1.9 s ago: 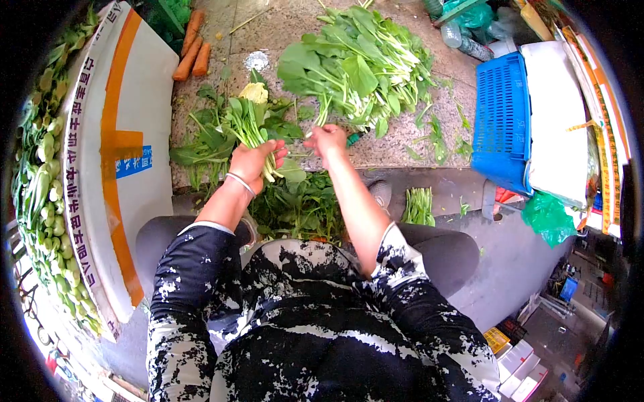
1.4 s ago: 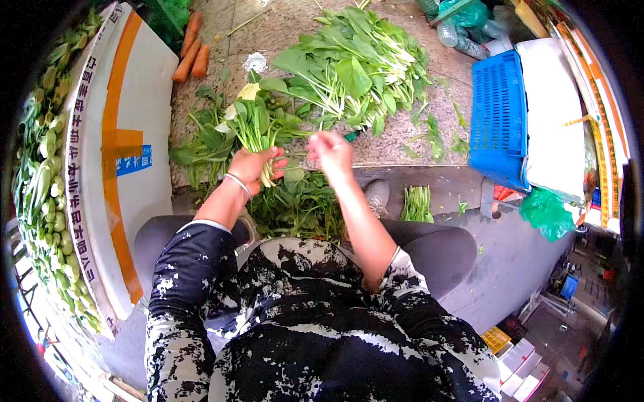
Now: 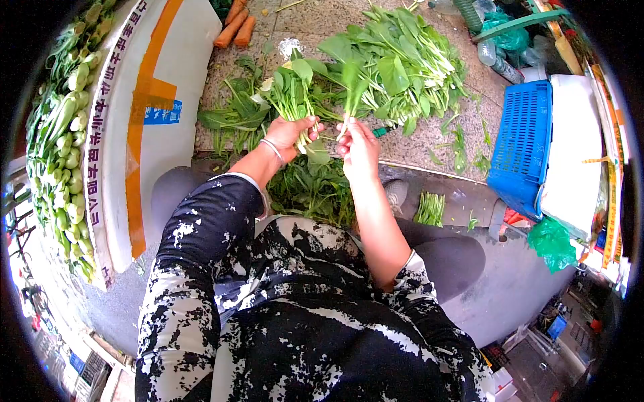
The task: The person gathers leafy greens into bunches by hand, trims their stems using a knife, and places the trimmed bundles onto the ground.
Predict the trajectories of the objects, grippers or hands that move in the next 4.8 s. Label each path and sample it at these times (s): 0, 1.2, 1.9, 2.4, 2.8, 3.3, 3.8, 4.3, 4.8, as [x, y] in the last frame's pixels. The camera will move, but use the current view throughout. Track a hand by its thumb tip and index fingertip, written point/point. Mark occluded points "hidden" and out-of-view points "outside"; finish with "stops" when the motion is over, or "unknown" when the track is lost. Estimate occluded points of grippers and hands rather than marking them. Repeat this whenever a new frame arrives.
bunch of leafy greens: [293, 100] [283, 107] [232, 66] [296, 93] [288, 95] [289, 96] [265, 75] [297, 98] [282, 91]
left hand: [314, 117]/[316, 116] [304, 126]/[303, 122] [251, 78]/[254, 68] [320, 109]/[320, 109] [310, 106]/[311, 105] [309, 113]/[314, 112] [294, 87]/[296, 88] [312, 117]/[314, 124] [303, 102]/[304, 104]
right hand: [354, 119]/[345, 118] [339, 131]/[345, 128] [349, 111]/[350, 109] [320, 111]/[318, 107] [352, 111]/[347, 108] [307, 136]/[313, 122] [369, 105]/[378, 100] [319, 130]/[310, 138] [386, 87]/[388, 81]

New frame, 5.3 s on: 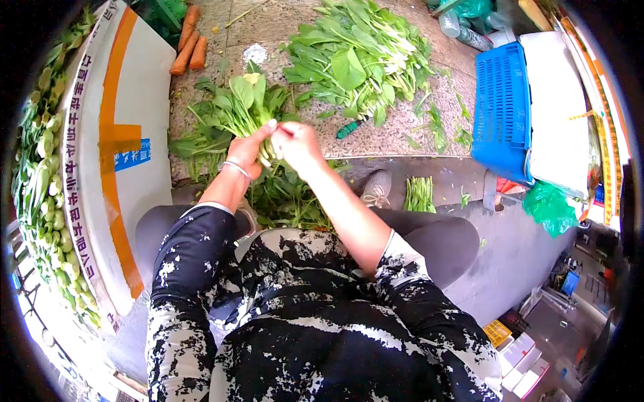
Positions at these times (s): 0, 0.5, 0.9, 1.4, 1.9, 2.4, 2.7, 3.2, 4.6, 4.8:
bunch of leafy greens: [250, 113] [248, 112] [249, 112] [249, 114] [244, 115] [249, 115] [241, 118] [236, 115] [246, 116] [249, 122]
left hand: [271, 123]/[272, 128] [269, 125]/[268, 126] [270, 127]/[268, 128] [275, 128]/[274, 129] [263, 127]/[265, 128] [265, 128]/[267, 129] [260, 131]/[261, 131] [251, 126]/[254, 125] [264, 123]/[269, 124] [267, 126]/[272, 129]
right hand: [275, 129]/[271, 134] [354, 106]/[368, 98] [332, 119]/[329, 117] [293, 141]/[291, 135] [315, 144]/[318, 135] [279, 130]/[280, 125] [302, 119]/[298, 108] [331, 119]/[333, 116] [279, 129]/[284, 127] [274, 138]/[275, 136]

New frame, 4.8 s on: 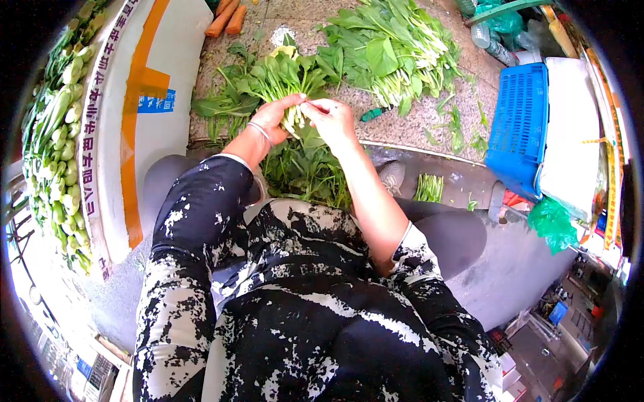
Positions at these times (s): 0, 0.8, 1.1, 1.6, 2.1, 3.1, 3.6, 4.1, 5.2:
bunch of leafy greens: [284, 85] [295, 91] [292, 90] [296, 98] [293, 92] [297, 95] [287, 105] [287, 106] [362, 178]
small green-handled knife: [372, 115] [372, 115] [372, 115] [372, 115] [375, 114] [344, 138] [347, 144] [344, 146] [339, 106]
left hand: [300, 93]/[305, 96] [307, 104]/[310, 102] [304, 101]/[307, 98] [305, 107]/[319, 109] [314, 99]/[319, 97] [334, 88]/[342, 90] [326, 99]/[334, 99] [319, 101]/[324, 99] [394, 255]/[389, 213]
right hand: [306, 104]/[306, 103] [327, 142]/[325, 142] [333, 175]/[339, 166] [321, 138]/[326, 120] [368, 109]/[374, 118] [344, 153]/[352, 149] [349, 159]/[361, 151] [343, 160]/[355, 152] [408, 200]/[409, 197]

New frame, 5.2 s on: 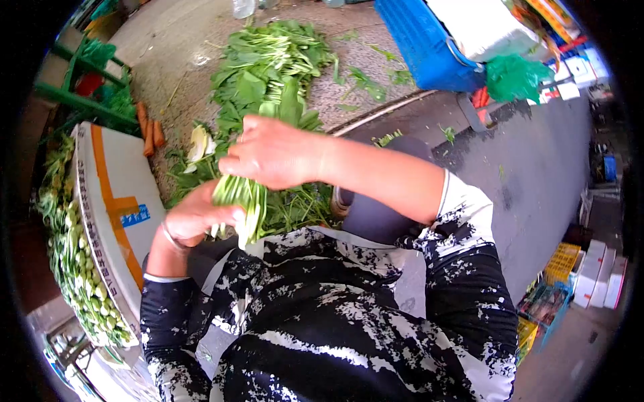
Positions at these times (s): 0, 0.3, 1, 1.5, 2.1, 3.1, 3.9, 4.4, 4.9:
bunch of leafy greens: [252, 181] [429, 91] [401, 152] [390, 148] stops
bunch of thick-stemmed leafy greens: hidden hidden hidden hidden hidden [206, 110] [189, 114] [163, 137] [164, 131]
left hand: [244, 215]/[251, 190] [233, 156]/[244, 156] [281, 209]/[277, 210] [244, 156]/[242, 157] [215, 125]/[219, 123] [208, 102]/[219, 98] [196, 111]/[197, 109] [167, 125]/[170, 124] [171, 122]/[175, 121]
right hand: [252, 171]/[243, 169] [437, 90]/[437, 77] [399, 156]/[413, 144] [393, 119]/[398, 105] [278, 67]/[275, 63] [232, 95]/[235, 103] [207, 104]/[209, 107] [242, 123]/[258, 117] [281, 61]/[273, 40]

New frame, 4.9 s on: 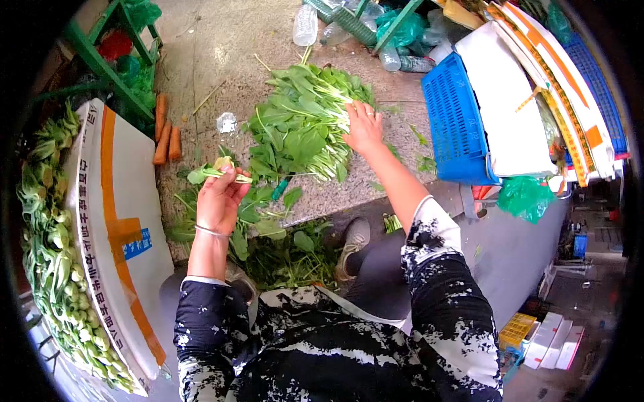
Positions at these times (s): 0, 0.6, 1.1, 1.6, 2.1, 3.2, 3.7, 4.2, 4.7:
bunch of thick-stemmed leafy greens: [216, 175] [221, 172] [222, 171] [327, 83] [367, 62] [248, 166] [251, 170] [237, 161] [220, 159]
left hand: [229, 168]/[232, 168] [237, 170]/[239, 166] [239, 170]/[240, 166] [242, 169]/[244, 165] [261, 176]/[257, 170] [265, 176]/[276, 168] [262, 179]/[280, 169] [272, 183]/[279, 161] [269, 183]/[269, 163]
right hand: [348, 132]/[350, 106] [347, 113]/[346, 107] [344, 112]/[344, 93] [354, 98]/[356, 89] [376, 97]/[371, 96] [283, 177]/[298, 171] [286, 170]/[291, 180] [314, 164]/[312, 139] [314, 160]/[310, 140]

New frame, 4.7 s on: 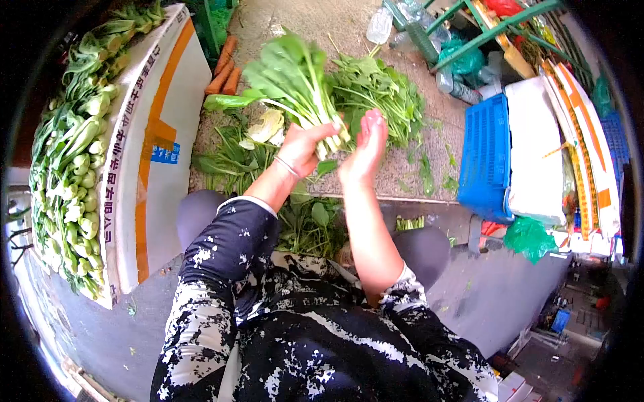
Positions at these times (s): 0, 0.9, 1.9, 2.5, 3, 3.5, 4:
small green-handled knife: [320, 154] [320, 154] [309, 144] [315, 143] [294, 143] [312, 134] [292, 137]
bunch of thick-stemmed leafy greens: [300, 92] [272, 102] [261, 108] [245, 111] stops
left hand: [337, 128]/[339, 114] [295, 111]/[302, 106] [269, 93]/[285, 90] [253, 95]/[269, 90] [260, 94]/[275, 90] [261, 97]/[267, 94] [268, 98]/[273, 95]
right hand: [384, 120]/[378, 110] [342, 136]/[341, 145] [303, 152]/[311, 142] [297, 151]/[310, 146] [294, 147]/[307, 129] [306, 138]/[322, 112] [298, 147]/[314, 107]

